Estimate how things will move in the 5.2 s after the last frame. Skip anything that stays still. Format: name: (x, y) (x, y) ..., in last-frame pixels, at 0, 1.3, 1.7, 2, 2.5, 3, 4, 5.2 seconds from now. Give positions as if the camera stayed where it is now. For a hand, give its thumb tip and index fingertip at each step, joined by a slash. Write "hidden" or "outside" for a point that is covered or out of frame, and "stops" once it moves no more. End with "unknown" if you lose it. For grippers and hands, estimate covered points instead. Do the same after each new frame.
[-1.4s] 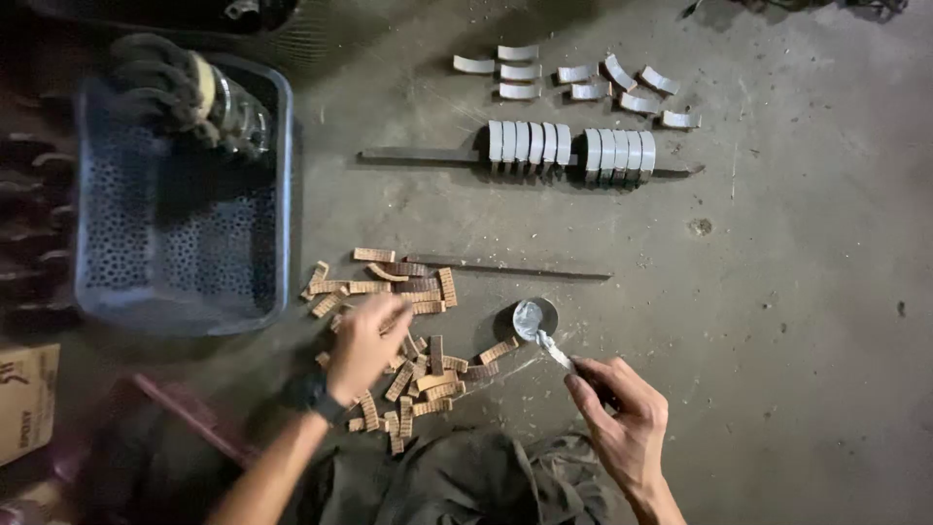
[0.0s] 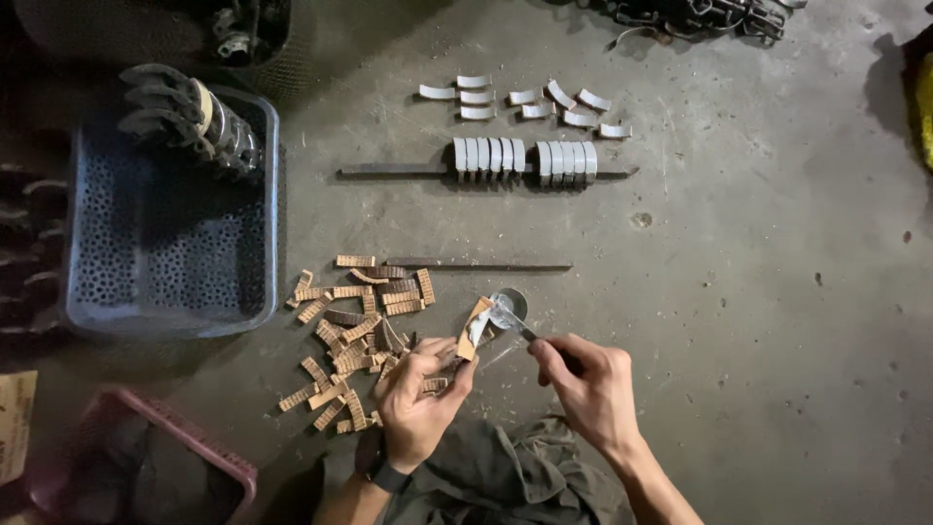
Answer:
metal spatula: (525, 331) (519, 306) (496, 351) (521, 338) (533, 309) (546, 318) (530, 337) (503, 344)
curved tan friction lining: (474, 328) (502, 355) (485, 329) (474, 324) (483, 323) (419, 101) (434, 104) (434, 104)
curved tan friction lining: (328, 394) (328, 394) (328, 394) (328, 394) (328, 394) (328, 394) (324, 400) (475, 332)
left hand: (472, 361)/(446, 368) (493, 383)/(483, 353) (475, 363)/(458, 357) (469, 357)/(450, 355) (475, 358)/(455, 349) (406, 109)/(400, 97) (315, 407)/(306, 390) (471, 367)/(446, 357)
right hand: (540, 345)/(536, 348) (526, 332)/(523, 323) (515, 363)/(507, 378) (540, 352)/(534, 354) (546, 328)/(541, 328) (560, 333)/(551, 337) (539, 353)/(543, 339) (517, 355)/(517, 377)

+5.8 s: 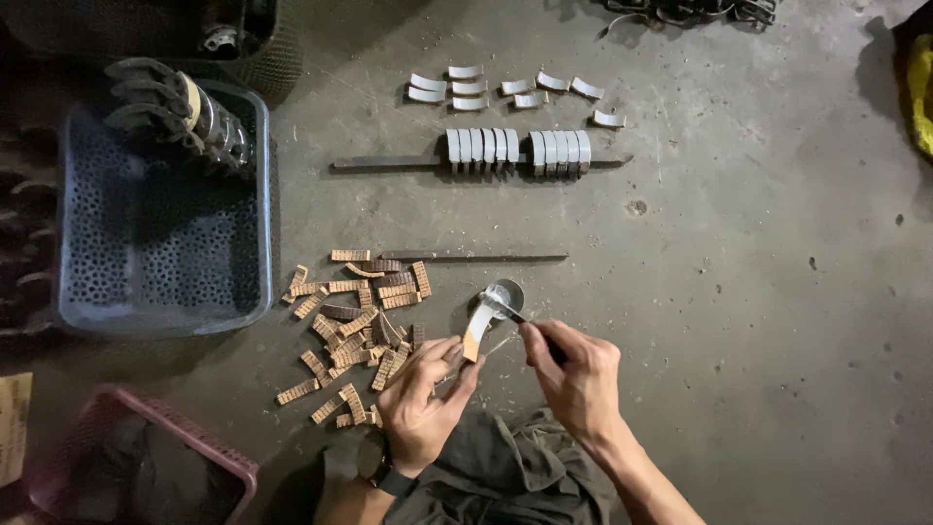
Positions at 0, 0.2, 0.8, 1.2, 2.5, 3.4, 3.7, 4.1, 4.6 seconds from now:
metal spatula: (519, 318) (562, 290) (515, 290) (497, 338) (549, 316) (526, 328) (532, 335) (556, 332) (550, 385)
curved tan friction lining: (478, 330) (475, 330) (493, 345) (476, 321) (404, 125) (422, 114) stops
curved metal clutch shoe: hidden hidden hidden hidden hidden (121, 125) (136, 116) (291, 277) (488, 352)
left hand: (477, 361)/(453, 353) (454, 354)/(443, 332) (485, 376)/(471, 343) (467, 357)/(448, 354) (386, 133)/(379, 123) (175, 143)/(145, 155) (186, 121)/(170, 134) (277, 327)/(304, 320) (494, 400)/(493, 389)
right hand: (529, 330)/(526, 329) (577, 311)/(568, 306) (523, 318)/(517, 309) (514, 350)/(506, 360) (561, 334)/(554, 338) (540, 344)/(544, 336) (546, 353)/(547, 343) (564, 346)/(567, 334) (574, 391)/(566, 401)

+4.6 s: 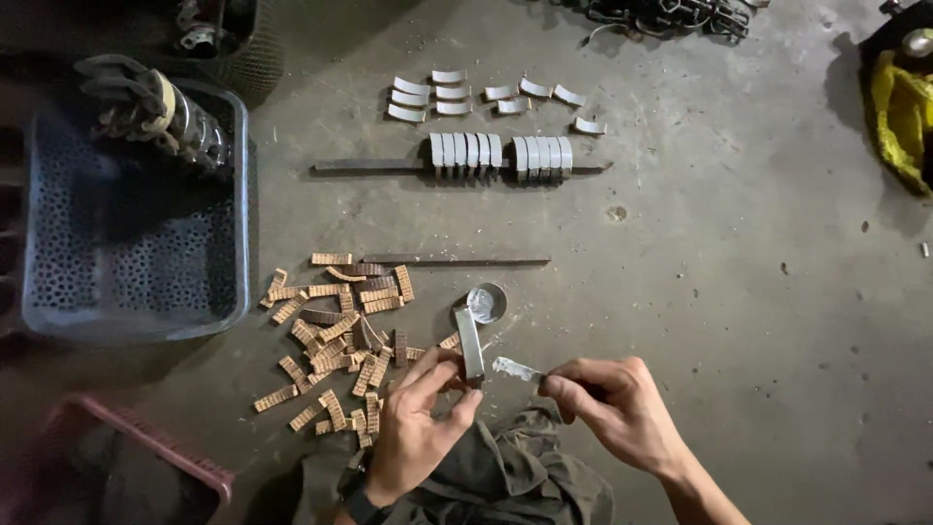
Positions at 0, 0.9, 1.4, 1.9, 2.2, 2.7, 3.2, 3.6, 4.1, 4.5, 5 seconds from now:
metal spatula: (531, 376) (519, 389) (532, 368) (565, 345) (594, 298) (538, 241) (597, 226) (622, 229) (599, 249) (584, 238) (496, 279)
curved metal clutch shoe: (469, 344) (482, 356) (499, 372) (519, 385) (494, 306) (468, 276) (510, 233) (567, 227) stops
short dark metal bar: (455, 261) (455, 261) (455, 261) (455, 261) (455, 261) (462, 258) (495, 232) (485, 239) stops
left hand: (475, 392)/(475, 381) (484, 409)/(473, 382) (484, 421)/(484, 398) (493, 432)/(494, 407) (480, 352)/(483, 345) (453, 318)/(449, 305) (485, 279)/(485, 269) (560, 260)/(557, 252) (552, 256)/(544, 255) (538, 254)/(532, 251) (118, 95)/(99, 105)
right hand: (554, 381)/(547, 392) (538, 399)/(541, 393) (551, 376)/(548, 377) (584, 358)/(576, 378) (592, 318)/(587, 313) (539, 261)/(544, 242) (578, 230)/(592, 211) (620, 244)/(622, 235) (601, 265)/(603, 256) (593, 258)/(595, 246) (506, 291)/(506, 271)

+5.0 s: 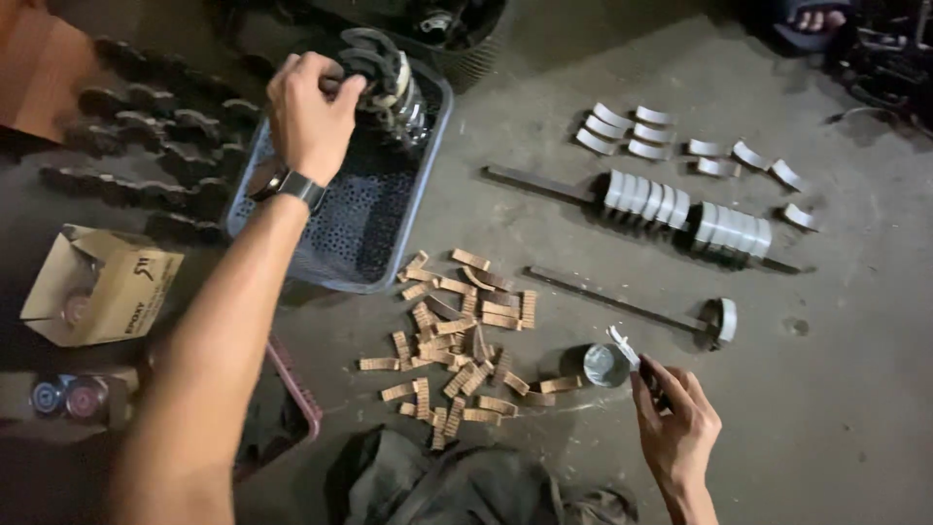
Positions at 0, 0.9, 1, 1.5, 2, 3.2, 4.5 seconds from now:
metal spatula: (633, 357) (659, 424) (646, 448) (614, 467) (626, 484) (669, 480) (632, 482)
curved metal clutch shoe: (354, 67) (568, 391) (596, 412) (612, 442) (624, 447) (610, 468) (623, 467)
left hand: (365, 79)/(348, 84) (546, 438)/(555, 422) (574, 461)/(579, 436) (587, 493)/(585, 456) (591, 497)/(586, 459) (565, 505)/(584, 481) (580, 502)/(585, 470)
right hand: (639, 375)/(647, 355) (671, 452)/(662, 456) (669, 473)/(654, 473) (635, 483)/(623, 488) (644, 509)/(649, 500) (681, 509)/(675, 498) (654, 508)/(649, 500)

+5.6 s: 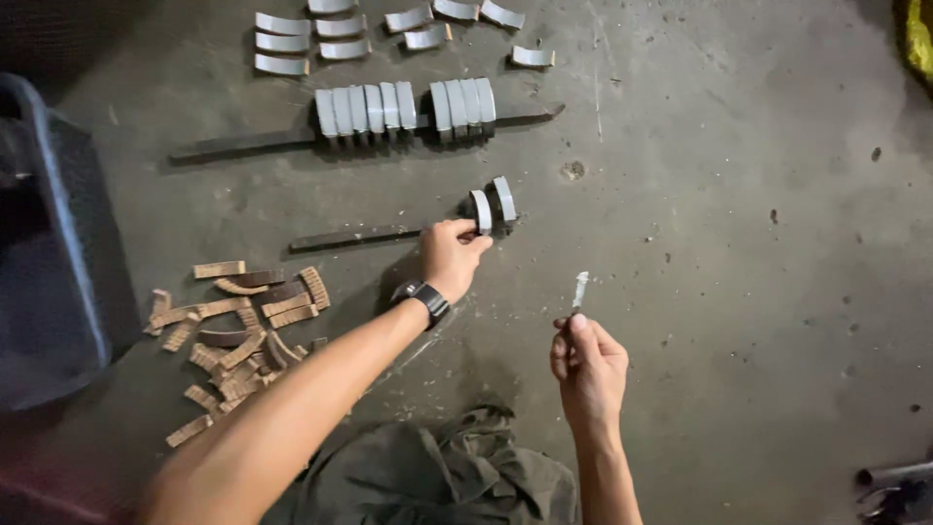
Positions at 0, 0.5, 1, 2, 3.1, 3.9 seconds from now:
metal spatula: (577, 300) (531, 300) (470, 324) (420, 410) (382, 465) (384, 439)
small metal cup of adhesive: hidden hidden (424, 309) (373, 403) (372, 442) (373, 430)
left hand: (487, 241)/(480, 234) (492, 238)/(479, 219) (438, 359)/(406, 283) (331, 354)/(392, 338) (346, 381)/(402, 369) (352, 373)/(409, 362)
right hand: (582, 320)/(560, 327) (540, 320)/(541, 310) (486, 337)/(489, 327) (474, 446)/(453, 405) (404, 489)/(422, 486) (414, 460)/(412, 443)

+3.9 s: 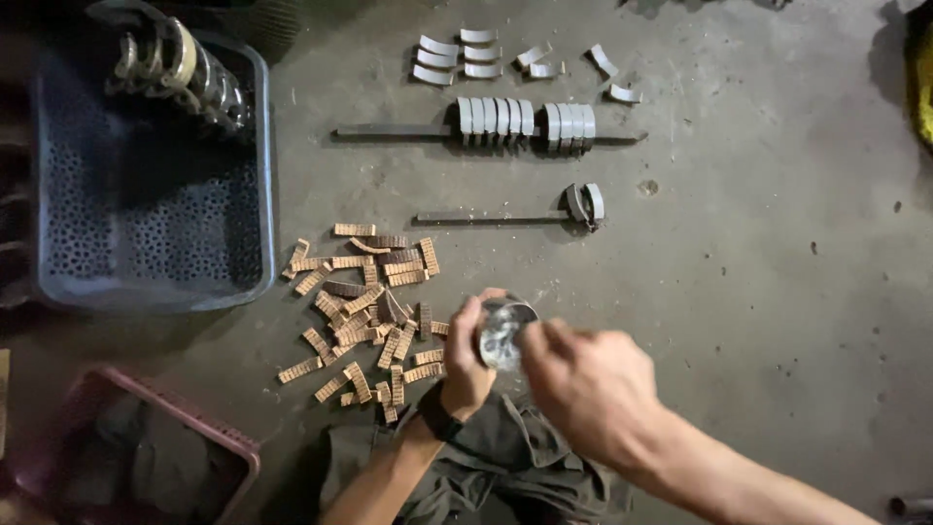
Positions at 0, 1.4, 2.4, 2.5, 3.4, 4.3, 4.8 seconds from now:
metal spatula: (513, 341) (506, 346) (534, 327) (536, 325) (522, 337) (530, 314) (531, 329)
small metal cup of adhesive: (504, 334) (504, 337) (524, 347) (522, 339) (495, 323) (507, 329) (497, 333)
left hand: (470, 304)/(515, 303) (462, 311)/(503, 299) (491, 313)/(524, 310) (499, 311)/(519, 302) (451, 298)/(492, 286) (462, 294)/(510, 303) (454, 310)/(498, 300)
right hand: (538, 360)/(537, 345) (531, 382)/(527, 363) (545, 383)/(570, 321) (580, 350)/(577, 311) (548, 357)/(537, 341) (574, 347)/(553, 308) (546, 338)/(543, 335)

